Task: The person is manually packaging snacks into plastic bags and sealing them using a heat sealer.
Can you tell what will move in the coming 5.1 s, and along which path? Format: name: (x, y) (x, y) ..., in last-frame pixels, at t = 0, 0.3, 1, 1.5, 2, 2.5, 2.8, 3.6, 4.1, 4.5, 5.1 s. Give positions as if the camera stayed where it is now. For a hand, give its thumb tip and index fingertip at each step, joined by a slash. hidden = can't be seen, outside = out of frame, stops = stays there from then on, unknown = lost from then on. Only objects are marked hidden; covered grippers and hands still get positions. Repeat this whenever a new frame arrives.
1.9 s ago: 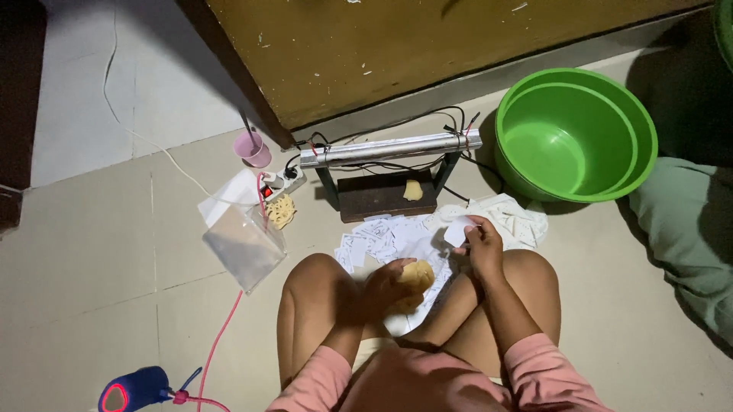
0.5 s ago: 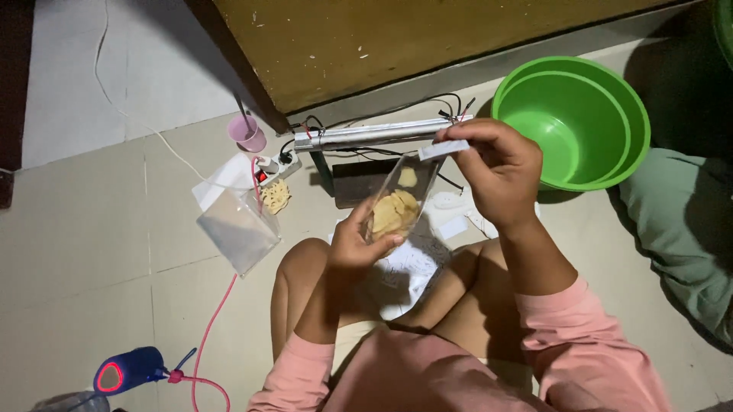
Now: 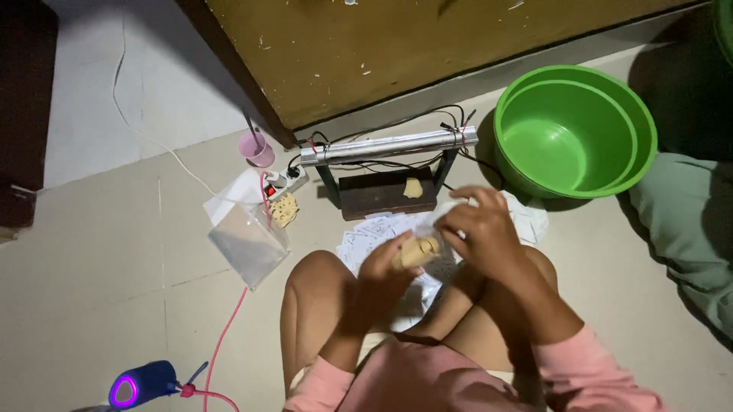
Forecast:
clear plastic bag of yellow snacks: (419, 250) (443, 283) (437, 283) (433, 281) (425, 281) (413, 230) (416, 245) (400, 230) (387, 242) (382, 216) (374, 208)
left hand: (428, 274)/(410, 233) (444, 299)/(447, 268) (435, 300)/(437, 260) (438, 300)/(435, 258) (423, 272)/(410, 239) (395, 232)/(393, 227) (385, 232)/(388, 236) (387, 221)/(386, 211) (364, 211)/(363, 208) (350, 183)/(350, 182) (341, 172)/(340, 173)
right hand: (442, 228)/(443, 232) (456, 272)/(450, 271) (455, 277)/(442, 272) (462, 270)/(442, 261) (449, 253)/(447, 245) (446, 223)/(445, 217) (470, 217)/(467, 222) (427, 213)/(430, 197) (414, 207)/(415, 207) (404, 173)/(403, 174) (396, 163)/(399, 169)

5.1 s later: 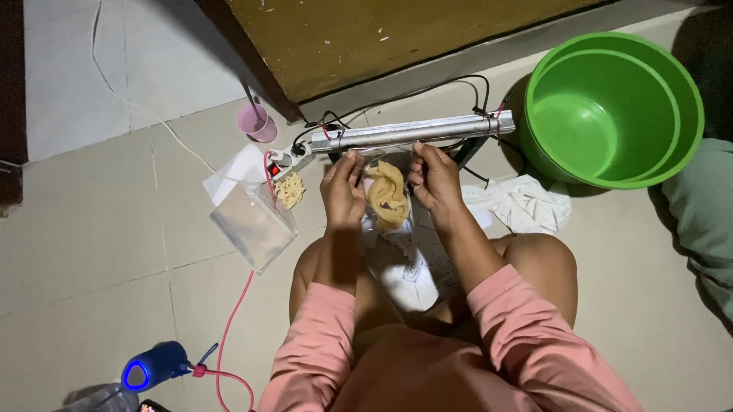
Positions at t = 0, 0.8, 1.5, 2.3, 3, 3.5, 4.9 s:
clear plastic bag of yellow snacks: (388, 195) (388, 194) (402, 230) (439, 258) (441, 303) (467, 283) (397, 223)
left hand: (353, 154)/(352, 154) (353, 153)/(353, 152) (390, 207)/(390, 211) (435, 262)/(397, 214) (490, 343)/(462, 294) (490, 332)/(472, 267) (335, 230)/(384, 195)
right hand: (415, 145)/(418, 152) (416, 145)/(420, 150) (398, 213)/(399, 201) (445, 255)/(456, 226) (448, 261)/(458, 233) (444, 272)/(453, 242) (438, 237)/(452, 208)

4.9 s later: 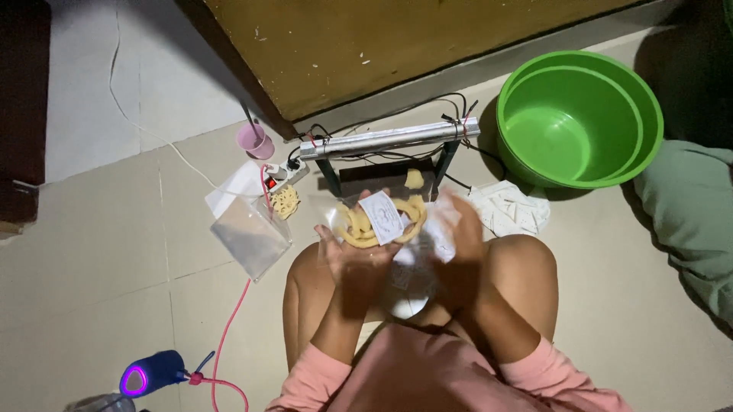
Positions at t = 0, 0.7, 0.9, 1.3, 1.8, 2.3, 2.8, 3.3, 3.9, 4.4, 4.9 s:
clear plastic bag of yellow snacks: (378, 221) (402, 196) (402, 194) (405, 194) (407, 195) (404, 242) (402, 234) (373, 222) (387, 209) (403, 209) (421, 207)
small white paper label: (381, 217) (408, 196) (410, 195) (413, 195) (417, 195) (400, 205) (385, 214) (369, 223) (381, 205) (393, 211) (411, 216)
left hand: (321, 228)/(365, 195) (373, 212)/(358, 171) (378, 214)/(359, 179) (383, 215)/(364, 185) (381, 213)/(359, 179) (406, 249)/(398, 206) (383, 220)/(397, 215) (311, 207)/(328, 193) (314, 211)/(314, 197) (373, 218)/(352, 174) (388, 230)/(371, 189)
right hand: (411, 228)/(425, 202) (443, 206)/(458, 179) (444, 206)/(458, 180) (447, 205)/(463, 179) (451, 202)/(464, 178) (421, 243)/(423, 214) (444, 211)/(445, 212) (440, 220)/(423, 202) (417, 233)/(420, 205) (441, 218)/(437, 187) (459, 207)/(456, 187)

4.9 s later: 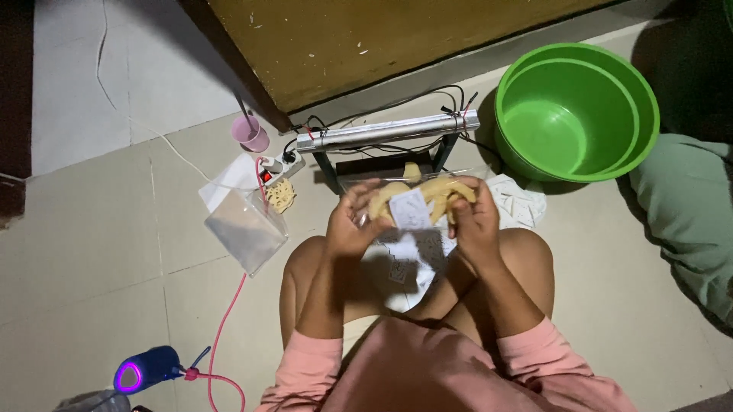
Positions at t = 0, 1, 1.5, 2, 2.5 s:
left hand: (387, 225)/(369, 182) (331, 261)/(322, 234) (326, 245)/(309, 235) (322, 229)/(313, 238) (317, 226)/(308, 240)
right hand: (459, 201)/(456, 181) (704, 128)/(682, 118) (495, 201)/(493, 196) (487, 208)/(485, 205) (492, 207)/(488, 204)

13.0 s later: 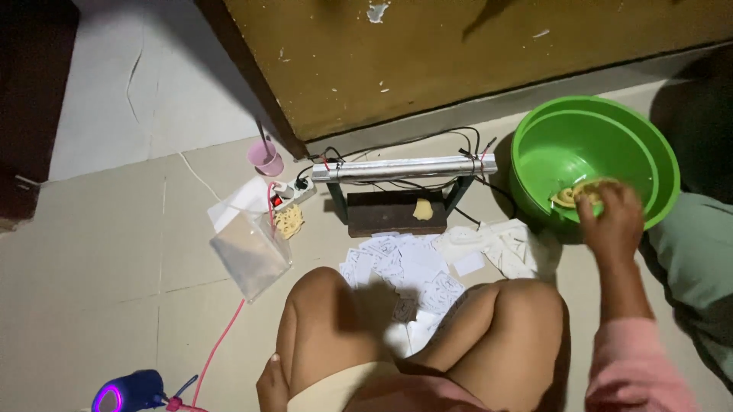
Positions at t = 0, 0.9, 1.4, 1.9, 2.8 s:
clear plastic bag of yellow snacks: (576, 196) (577, 195) (610, 174) (419, 263) (387, 279)
left hand: (274, 358)/(278, 357) (333, 287)/(310, 270) (334, 284)/(316, 268) (426, 306)/(408, 257) (385, 276)/(371, 243)
right hand: (583, 199)/(592, 194) (597, 176)/(612, 163) (608, 176)/(623, 163) (417, 306)/(432, 262) (423, 296)/(416, 261)

